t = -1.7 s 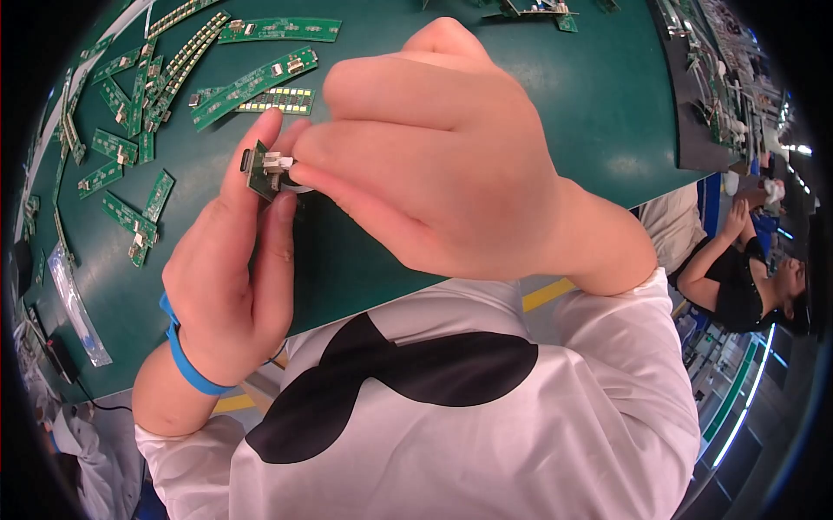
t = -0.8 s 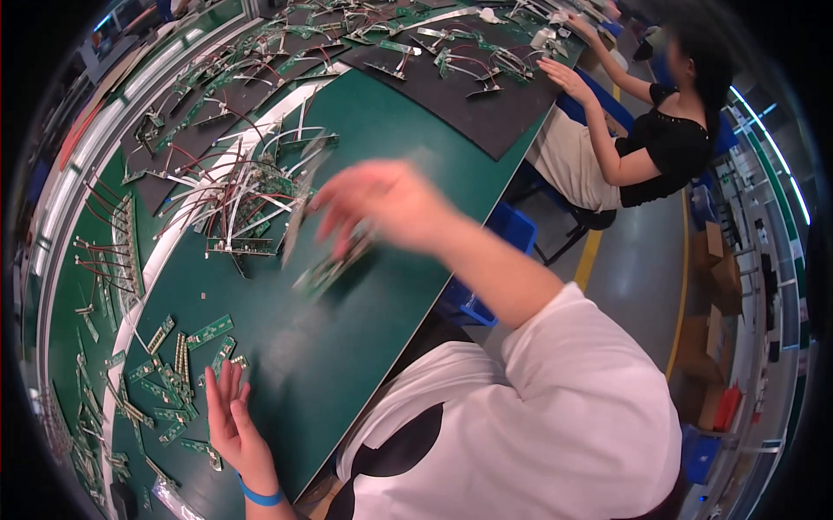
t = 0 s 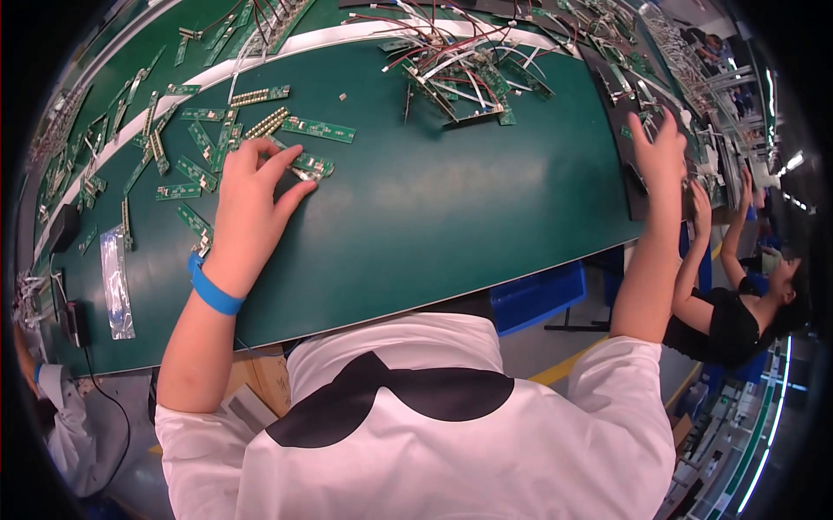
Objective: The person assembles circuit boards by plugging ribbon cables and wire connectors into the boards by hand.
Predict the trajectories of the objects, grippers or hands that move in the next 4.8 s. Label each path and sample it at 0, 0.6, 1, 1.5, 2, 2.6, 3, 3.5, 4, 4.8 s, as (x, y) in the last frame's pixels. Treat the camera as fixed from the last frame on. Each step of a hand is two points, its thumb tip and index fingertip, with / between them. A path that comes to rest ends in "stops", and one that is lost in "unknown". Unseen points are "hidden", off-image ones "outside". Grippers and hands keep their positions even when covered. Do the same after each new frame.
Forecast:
narrow green circuit board with sockets: (299, 159) (304, 130) (333, 145) (332, 186) (341, 172) (335, 178) (337, 171) (319, 161) (322, 165) (325, 174)
left hand: (304, 183)/(295, 150) (273, 149)/(279, 130) (298, 205)/(301, 177) (302, 215)/(296, 162) (311, 224)/(306, 186) (305, 220)/(308, 181) (291, 215)/(286, 167) (296, 187)/(305, 168) (298, 188)/(309, 172) (302, 195)/(312, 179)
right hand: (629, 117)/(665, 110) (326, 159)/(338, 125) (311, 148)/(280, 167) (336, 194)/(324, 194) (340, 152)/(323, 172) (334, 164)/(321, 182) (345, 145)/(329, 162) (446, 60)/(449, 76) (426, 81)/(439, 94) (471, 67)/(476, 82)

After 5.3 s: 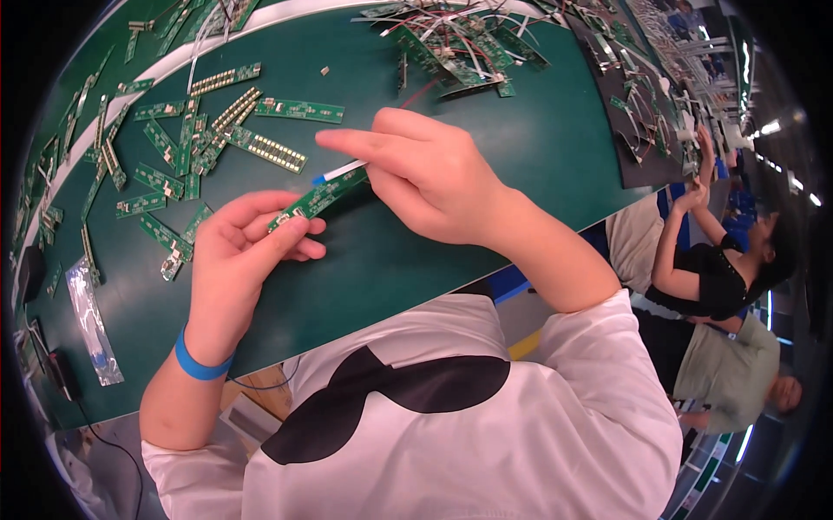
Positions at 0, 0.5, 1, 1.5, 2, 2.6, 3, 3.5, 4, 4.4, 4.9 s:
narrow green circuit board with sockets: (320, 198) (315, 198) (319, 195) (319, 199) (320, 198) (332, 194) (327, 203) (318, 204) (299, 190) (302, 226) (288, 258)
circuit board with white ribbon cable and red wire: (431, 103) (407, 141) (380, 187) (379, 187) (374, 191) (354, 193) (364, 205) (357, 206) (372, 204) (373, 202) (342, 199)
left hand: (298, 219)/(304, 197) (298, 222)/(307, 191) (300, 223)/(308, 190) (304, 223)/(310, 192) (305, 222)/(310, 190) (306, 225)/(315, 192) (299, 225)/(307, 193) (297, 223)/(298, 194) (282, 227)/(282, 173) (305, 271)/(282, 211) (306, 286)/(273, 228)
right hand: (380, 163)/(338, 138) (351, 175)/(351, 165) (367, 189)/(376, 179) (358, 188)/(370, 183) (348, 204)/(362, 202) (345, 200)/(355, 175) (333, 215)/(342, 191) (327, 215)/(334, 194) (384, 108)/(403, 144) (340, 127)/(370, 145) (306, 157)/(329, 149)

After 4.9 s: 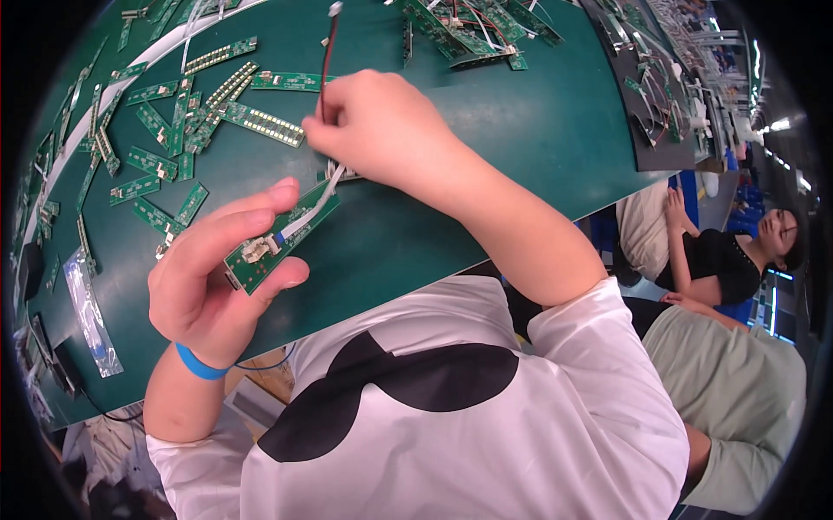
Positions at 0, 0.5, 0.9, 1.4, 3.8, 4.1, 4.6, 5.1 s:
narrow green circuit board with sockets: (284, 237) (269, 203) (277, 201) (280, 180) (668, 153) (660, 129) hidden hidden
circuit board with white ribbon cable and red wire: (345, 173) (356, 217) hidden hidden (655, 161) (647, 136) hidden hidden
left hand: (304, 267)/(266, 203) (266, 216)/(248, 155) (275, 217)/(268, 157) (283, 205)/(282, 140) (434, 205)/(446, 194) (433, 196)/(443, 186) (448, 229)/(454, 204) (443, 215)/(445, 207)
right hand: (307, 130)/(332, 123) (307, 172)/(301, 142) (301, 189)/(301, 169) (320, 187)/(318, 164) (685, 167)/(670, 158) (675, 137)/(660, 136) (720, 96)/(716, 103) unknown

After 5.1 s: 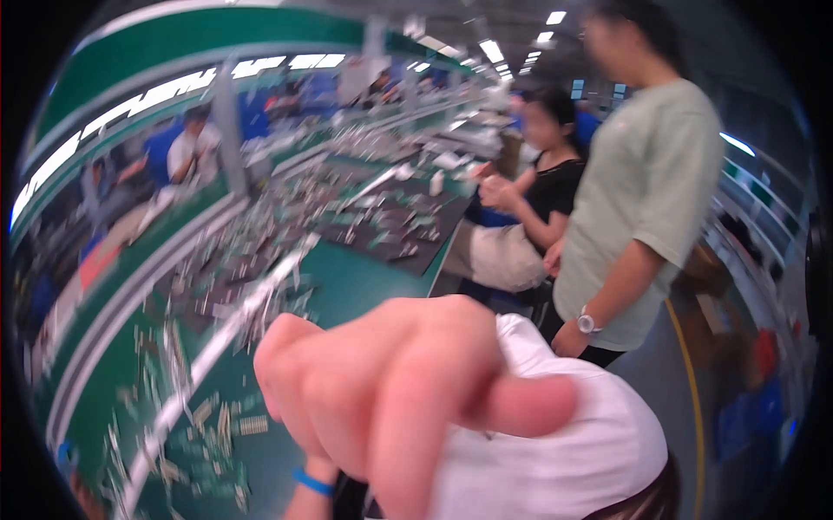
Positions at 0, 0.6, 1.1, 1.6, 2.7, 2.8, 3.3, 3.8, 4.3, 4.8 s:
narrow green circuit board with sockets: (249, 405) (249, 405) (249, 405) (250, 404) (283, 425) (283, 425) (258, 413) (227, 418) stops
circuit board with white ribbon cable and red wire: hidden hidden hidden hidden (270, 338) (270, 338) (260, 344) (299, 396) (306, 381) (312, 314)
left hand: (339, 409)/(341, 406) (330, 425)/(332, 419) (261, 435)/(253, 427) (247, 435)/(233, 424) (293, 443)/(277, 433) (293, 443)/(276, 434) (263, 434)/(250, 425) (232, 436)/(224, 431) stops
right hand: (499, 443)/(394, 488) (318, 355)/(309, 387) (250, 383)/(253, 384) (259, 405)/(255, 397) (265, 403)/(278, 418) (266, 404)/(278, 419) (264, 349)/(269, 339) (305, 382)/(302, 382) (311, 392)/(303, 378) (303, 294)/(301, 294)

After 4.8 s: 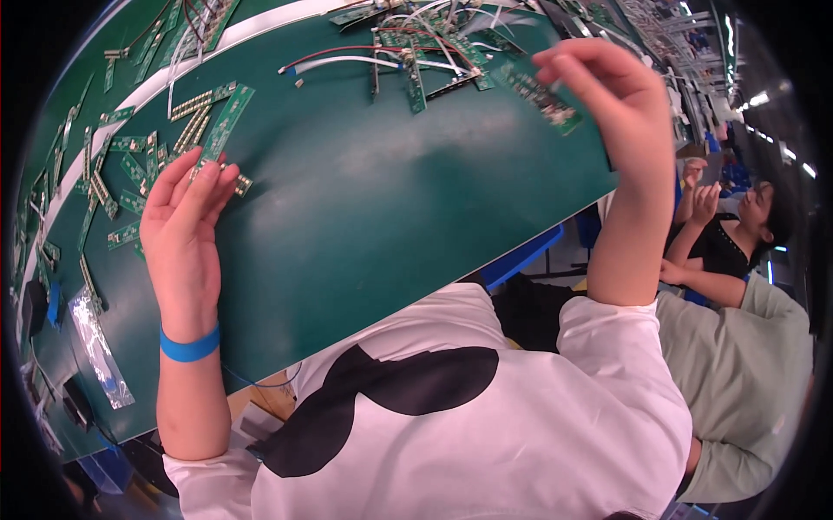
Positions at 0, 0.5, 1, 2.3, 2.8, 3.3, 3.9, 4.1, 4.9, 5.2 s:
narrow green circuit board with sockets: (224, 129) (304, 170) (317, 188) (300, 198) (299, 199) (298, 204) (293, 210) (294, 210) (300, 208) (322, 192)
circuit board with white ribbon cable and red wire: (540, 97) (495, 189) (414, 171) (342, 192) (343, 196) (346, 194) (339, 196) (343, 199) (340, 205) (337, 208)
left hand: (208, 165)/(206, 146) (274, 198)/(274, 172) (290, 215)/(292, 186) (285, 215)/(285, 179) (291, 227)/(286, 192) (290, 230)/(285, 193) (282, 234)/(279, 202) (285, 234)/(280, 202) (290, 233)/(285, 203) (292, 233)/(287, 202)
right hand: (572, 67)/(558, 59) (491, 138)/(476, 140) (383, 184)/(375, 174) (338, 202)/(343, 199) (334, 200)/(342, 201) (329, 199)/(334, 201) (324, 202)/(327, 203) (325, 205)/(325, 206) (324, 211)/(329, 203) (324, 195)/(337, 168)

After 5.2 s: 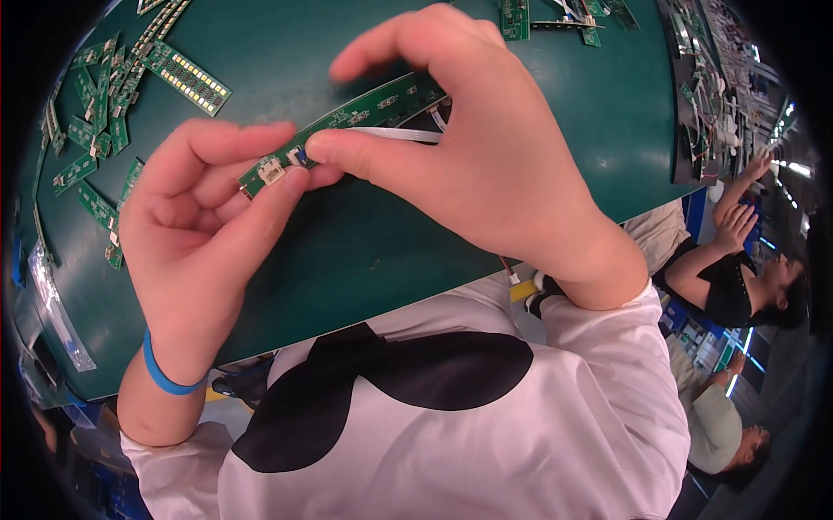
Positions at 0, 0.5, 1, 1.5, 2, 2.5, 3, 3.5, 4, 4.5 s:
narrow green circuit board with sockets: (341, 122) (333, 133) (327, 134) (326, 138) (282, 141) (225, 133) (263, 200) (244, 175) (264, 165) (256, 159)
circuit board with white ribbon cable and red wire: (366, 160) (356, 169) (346, 179) (366, 173) (389, 167) (371, 166) hidden hidden hidden hidden
left hand: (279, 185)/(277, 132) (283, 176)/(279, 93) (278, 166)/(288, 120) (280, 193)/(284, 101) (232, 178)/(241, 81) (155, 157)/(184, 56) (240, 236)/(231, 97) (257, 198)/(263, 94) (252, 203)/(247, 122) (254, 195)/(247, 118)
right hand: (345, 131)/(377, 86) (335, 165)/(367, 129) (334, 153)/(367, 132) (338, 139)/(363, 129) (491, 42)/(447, 26) (508, 192)/(470, 190) (354, 182)/(323, 131) (336, 192)/(381, 183) (356, 185)/(382, 177) (350, 180)/(361, 171)

